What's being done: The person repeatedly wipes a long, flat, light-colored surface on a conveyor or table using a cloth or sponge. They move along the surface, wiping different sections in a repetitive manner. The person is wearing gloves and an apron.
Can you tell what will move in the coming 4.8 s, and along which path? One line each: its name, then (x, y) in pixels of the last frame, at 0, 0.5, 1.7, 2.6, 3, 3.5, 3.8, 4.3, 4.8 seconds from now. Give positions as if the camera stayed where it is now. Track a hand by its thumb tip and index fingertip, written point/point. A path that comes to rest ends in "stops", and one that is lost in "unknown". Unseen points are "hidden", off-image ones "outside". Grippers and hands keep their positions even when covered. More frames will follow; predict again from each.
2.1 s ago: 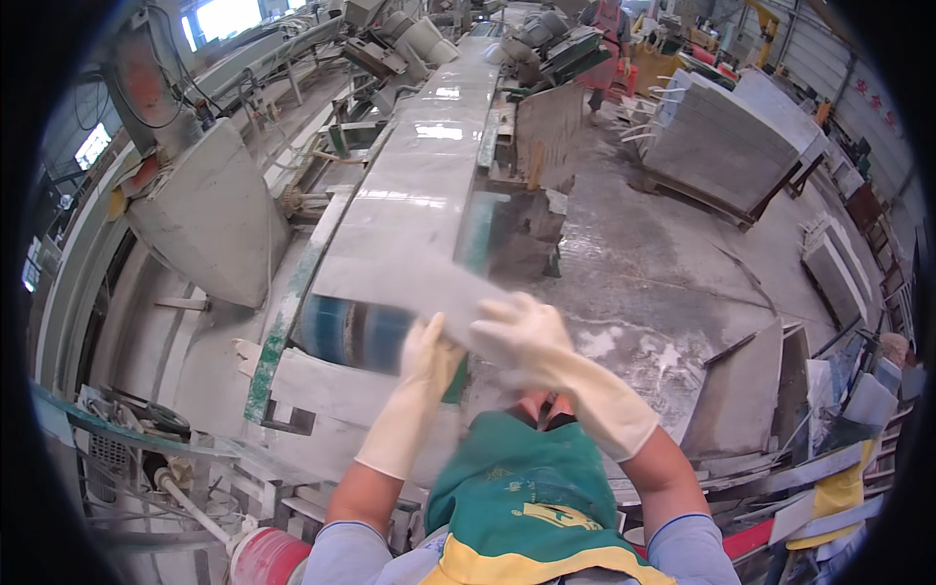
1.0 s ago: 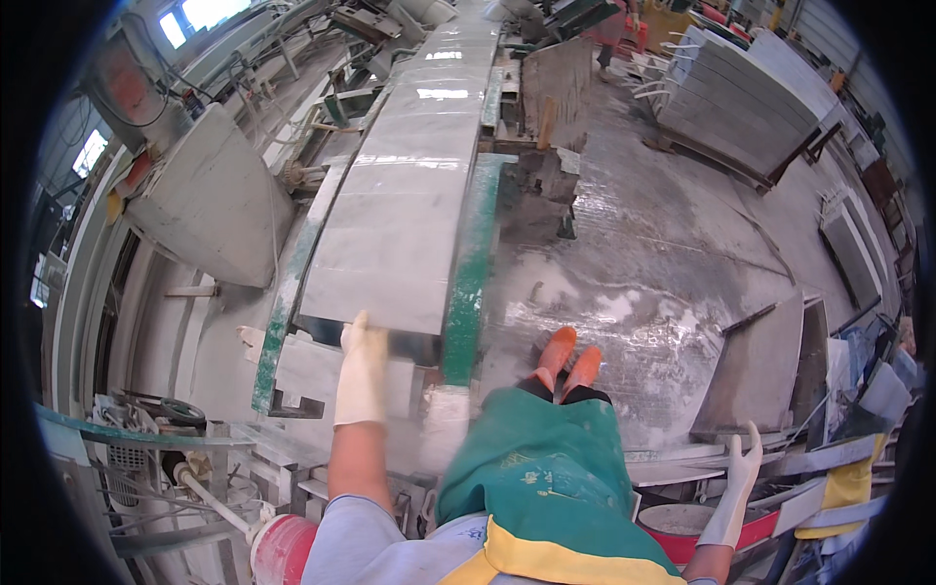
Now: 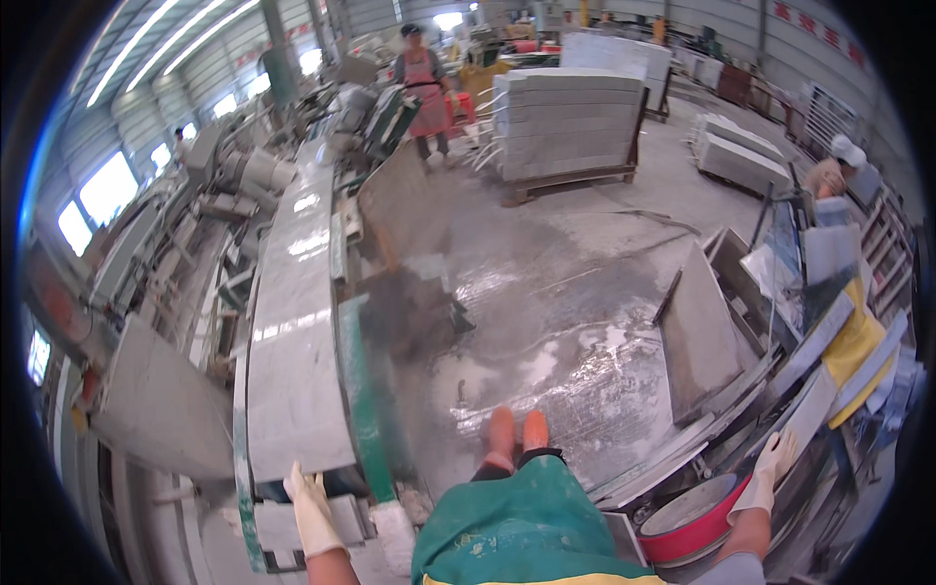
light grey marble tile: (803, 418) (808, 418) (814, 424) (815, 427) (813, 430) (810, 433) (805, 439) (791, 448) (801, 433)
left hand: (294, 462)/(290, 461) (310, 457)/(296, 422) (341, 436)/(333, 393) (353, 427)/(345, 388) (355, 427)/(347, 389) (357, 428)/(347, 392) (361, 430)/(349, 395) (350, 442)/(329, 409) (307, 456)/(282, 430)
right hand: (776, 434)/(789, 428) (778, 431)/(789, 431) (769, 438)/(782, 432) (765, 446)/(778, 439) (763, 450)/(775, 443) (759, 454)/(772, 446) (755, 456)/(769, 449) (741, 464)/(782, 465) (774, 452)/(794, 448)

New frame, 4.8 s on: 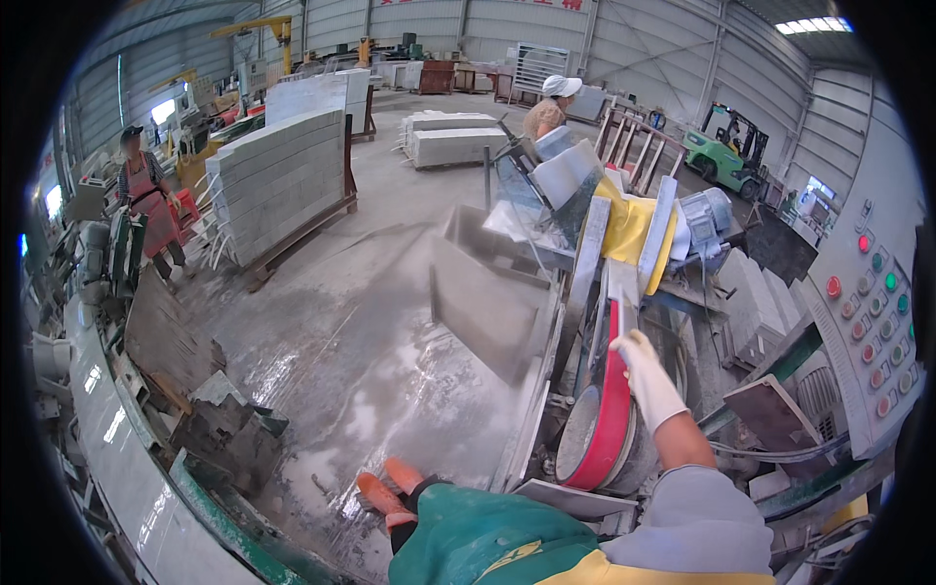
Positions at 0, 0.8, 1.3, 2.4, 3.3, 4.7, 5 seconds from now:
light grey marble tile: (626, 319) (247, 556) outside outside outside outside outside
left hand: outside (255, 565)/(250, 544) outside outside outside outside outside
right hand: (613, 347)/(630, 331) (321, 552)/(267, 544) (348, 442)/(320, 422) (582, 339)/(577, 330) (605, 313)/(610, 304) (610, 332)/(619, 315) (622, 324)/(626, 305)

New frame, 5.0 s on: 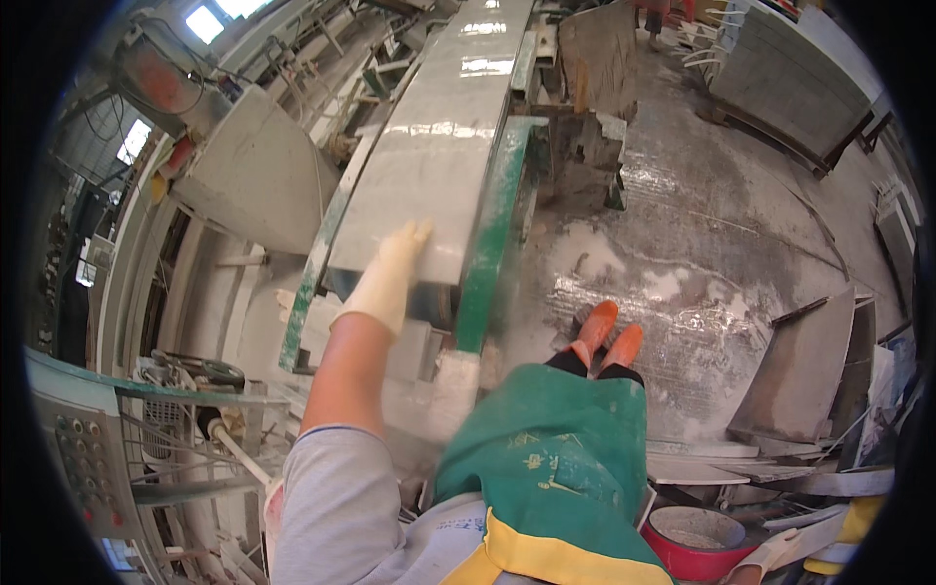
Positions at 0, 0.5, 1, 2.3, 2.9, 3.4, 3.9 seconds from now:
light grey marble tile: (398, 256) (402, 253) (403, 254) (406, 244) (406, 240) stops
left hand: (407, 285)/(426, 224) (414, 243)/(424, 220) (413, 240)/(425, 219) (437, 210)/(426, 225) (432, 219)/(423, 219) (436, 231)/(430, 207) (442, 231)/(434, 206)
right hand: (783, 537)/(799, 537) (776, 555)/(793, 540) (770, 552)/(786, 537) (771, 536)/(787, 534) (768, 534)/(784, 537) (763, 535)/(781, 541) (758, 536)/(779, 540)

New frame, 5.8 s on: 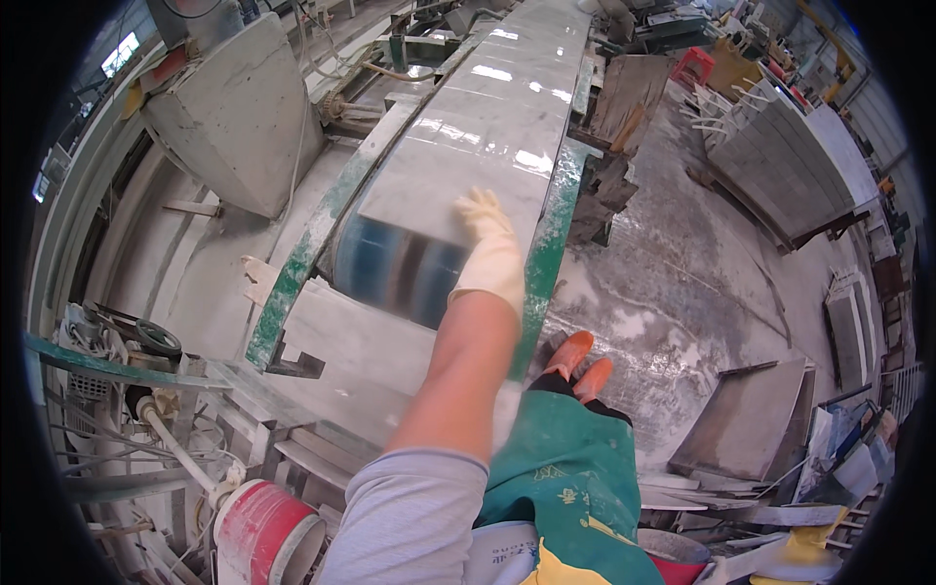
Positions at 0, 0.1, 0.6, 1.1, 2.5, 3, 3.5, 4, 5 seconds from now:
light grey marble tile: (443, 214) (445, 211) (452, 209) (459, 201) stops
light grey marble tile: (753, 563) (759, 561) (775, 518) (591, 268) (418, 247) (414, 247) (412, 241) stops
left hand: (494, 220)/(484, 192) (495, 218)/(485, 191) (441, 220)/(429, 197) (483, 278)/(501, 261) (404, 257)/(393, 244) (397, 255)/(396, 258) (375, 276)/(372, 239) (399, 261)/(430, 203) (401, 263)/(435, 196)
right hand: (722, 552)/(717, 551) (729, 550)/(726, 549) (795, 467)/(793, 468) (627, 351)/(633, 284) (736, 471)/(743, 459) (752, 520)/(762, 520) (745, 554)/(744, 559) (737, 557)/(740, 560) (733, 560)/(737, 563)

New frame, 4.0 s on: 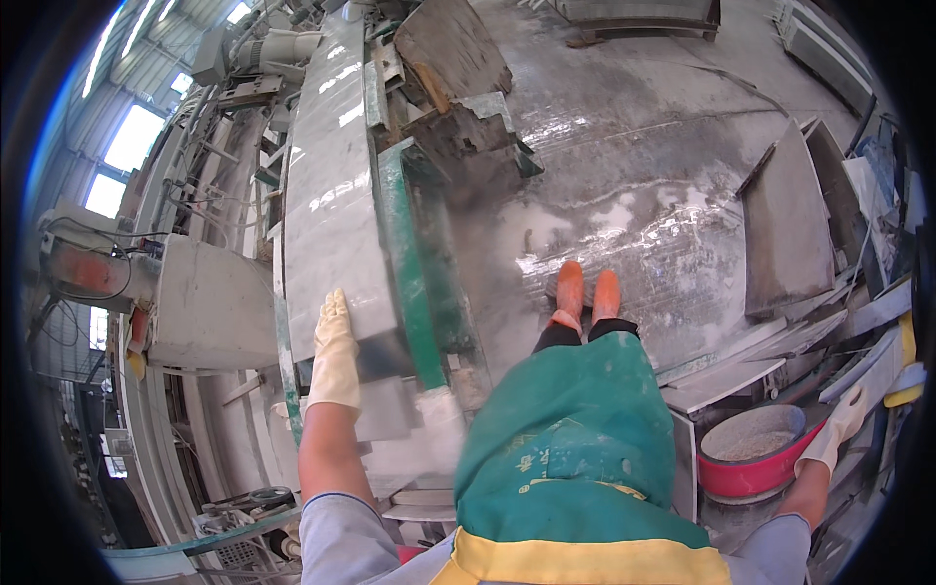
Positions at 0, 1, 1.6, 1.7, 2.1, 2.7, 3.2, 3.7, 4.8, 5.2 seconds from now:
light grey marble tile: (342, 322) (341, 320) (341, 319) (341, 319) (343, 317) (344, 312) (345, 308) (347, 304) (352, 296) (353, 296)
light grey marble tile: (870, 383) (869, 385) (867, 385) (868, 383) (863, 393) (861, 397) (860, 394) (862, 395) (861, 315) (727, 190)
right hand: (858, 387)/(864, 386) (854, 394)/(861, 393) (852, 397)/(861, 395) (851, 398)/(860, 397) (847, 401)/(856, 399) (843, 408)/(852, 403) (839, 411)/(849, 407) (829, 406)/(846, 408) (882, 306)/(866, 305) (791, 194)/(776, 202)

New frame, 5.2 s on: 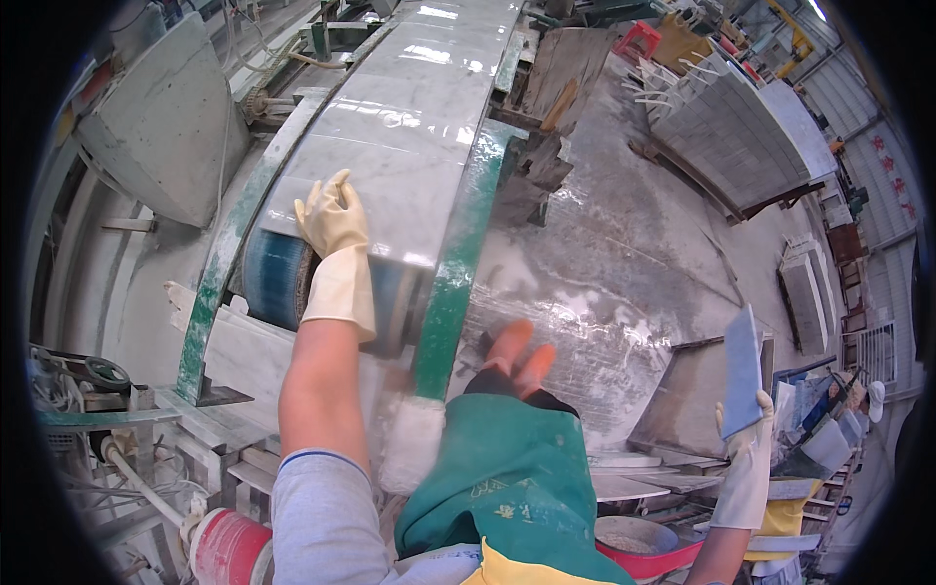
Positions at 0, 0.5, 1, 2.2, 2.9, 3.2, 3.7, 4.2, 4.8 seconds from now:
light grey marble tile: (741, 371) (691, 365) (687, 313) (337, 262) (337, 253) (337, 253) (332, 252) stops
left hand: (344, 183)/(345, 175) (347, 186)/(336, 172) (482, 277)/(482, 271) (336, 259)/(330, 257) (335, 258)/(337, 290) (323, 283)/(305, 283) (316, 277)/(347, 214) (337, 247)/(336, 200) (369, 232)/(343, 199)
right hand: (760, 392)/(743, 388) (712, 371)/(691, 369) (681, 365)/(688, 338) (673, 384)/(679, 361) (658, 400)/(663, 384) (692, 447)/(702, 436) (710, 530)/(714, 536) (709, 532)/(704, 538) (703, 533)/(706, 537)

